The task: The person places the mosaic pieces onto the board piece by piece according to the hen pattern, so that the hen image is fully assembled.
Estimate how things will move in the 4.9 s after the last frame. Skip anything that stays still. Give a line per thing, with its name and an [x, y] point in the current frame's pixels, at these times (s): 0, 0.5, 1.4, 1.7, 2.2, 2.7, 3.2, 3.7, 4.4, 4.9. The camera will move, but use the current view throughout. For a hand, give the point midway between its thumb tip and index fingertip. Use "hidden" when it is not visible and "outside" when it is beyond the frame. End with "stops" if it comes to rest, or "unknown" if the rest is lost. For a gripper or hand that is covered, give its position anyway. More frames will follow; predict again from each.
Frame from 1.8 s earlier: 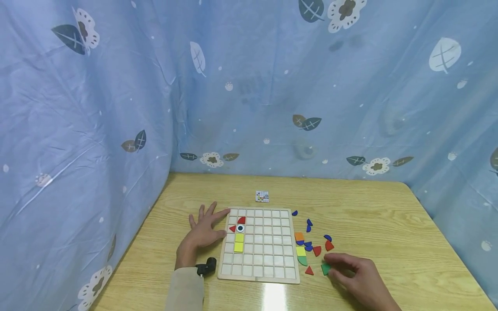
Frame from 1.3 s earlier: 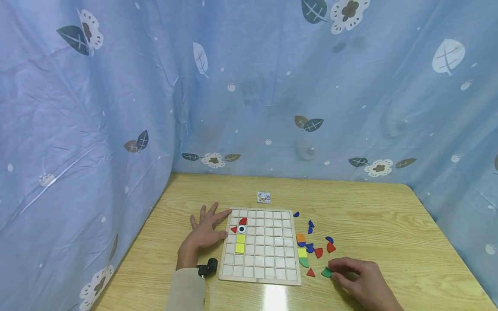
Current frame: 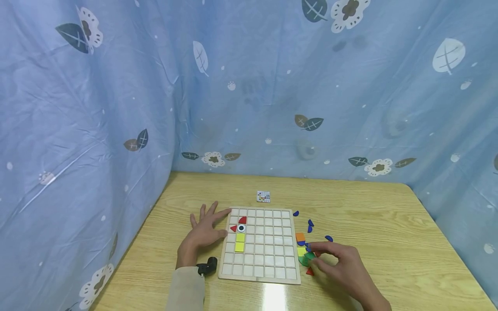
green quarter-circle piece: [310, 257] [274, 245] [239, 254] stops
right hand: [313, 256] [277, 246] [238, 256] [236, 259] [236, 260] [256, 255] [293, 253] [311, 260] [308, 253] [306, 252]

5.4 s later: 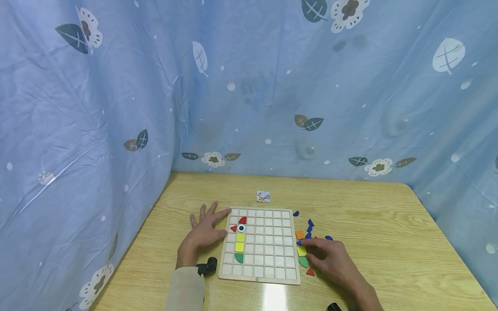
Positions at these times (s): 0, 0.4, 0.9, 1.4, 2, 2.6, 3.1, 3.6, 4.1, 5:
yellow square piece: [302, 251] [304, 250] [294, 250] [272, 253] [251, 258] stops
green quarter-circle piece: [303, 262] [303, 262] [303, 262] [303, 262] [303, 262] [303, 262] [303, 262] [302, 262] [302, 260] [321, 256]
right hand: [306, 252] [308, 251] [298, 252] [276, 255] [253, 259] [249, 260] [276, 258] [300, 262] [301, 262] [325, 256]

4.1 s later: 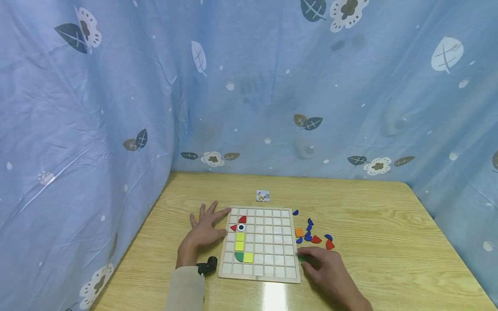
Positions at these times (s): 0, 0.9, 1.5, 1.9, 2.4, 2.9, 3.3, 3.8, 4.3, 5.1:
green quarter-circle piece: [302, 259] [321, 255] [319, 256] [305, 253] [280, 253] [263, 257] [258, 257] stops
right hand: [301, 261] [325, 255] [321, 257] [306, 254] [282, 254] [262, 258] [257, 258] [255, 259] [256, 257] [306, 249]

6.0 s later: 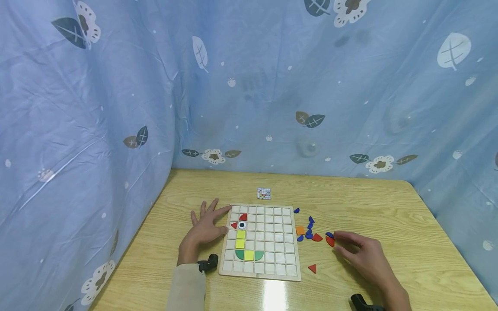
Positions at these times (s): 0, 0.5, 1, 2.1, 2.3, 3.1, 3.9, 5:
red quarter-circle piece: [331, 242] [331, 246] [332, 252] [293, 234] [278, 234] [252, 244] stops
right hand: [336, 242] [333, 241] [334, 250] [296, 236] [281, 234] [251, 246] [251, 246] [310, 232]

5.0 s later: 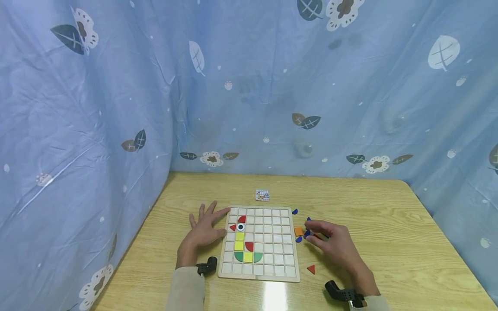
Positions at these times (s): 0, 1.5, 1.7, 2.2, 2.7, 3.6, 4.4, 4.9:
orange square piece: [299, 232] [299, 230] [298, 232] [285, 237] [264, 246] [258, 246] stops
right hand: [307, 233] [302, 231] [302, 232] [289, 238] [266, 246] [260, 246] [289, 243] [314, 246]

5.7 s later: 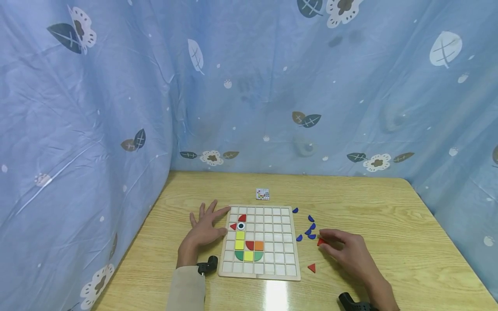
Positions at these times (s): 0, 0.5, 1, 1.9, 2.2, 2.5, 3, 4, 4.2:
red quarter-circle piece: [321, 243] [322, 246] [310, 241] [270, 244] stops
right hand: [322, 242] [319, 243] [308, 241] [266, 246] [265, 247] [265, 247] [271, 246] [315, 269] [311, 272]

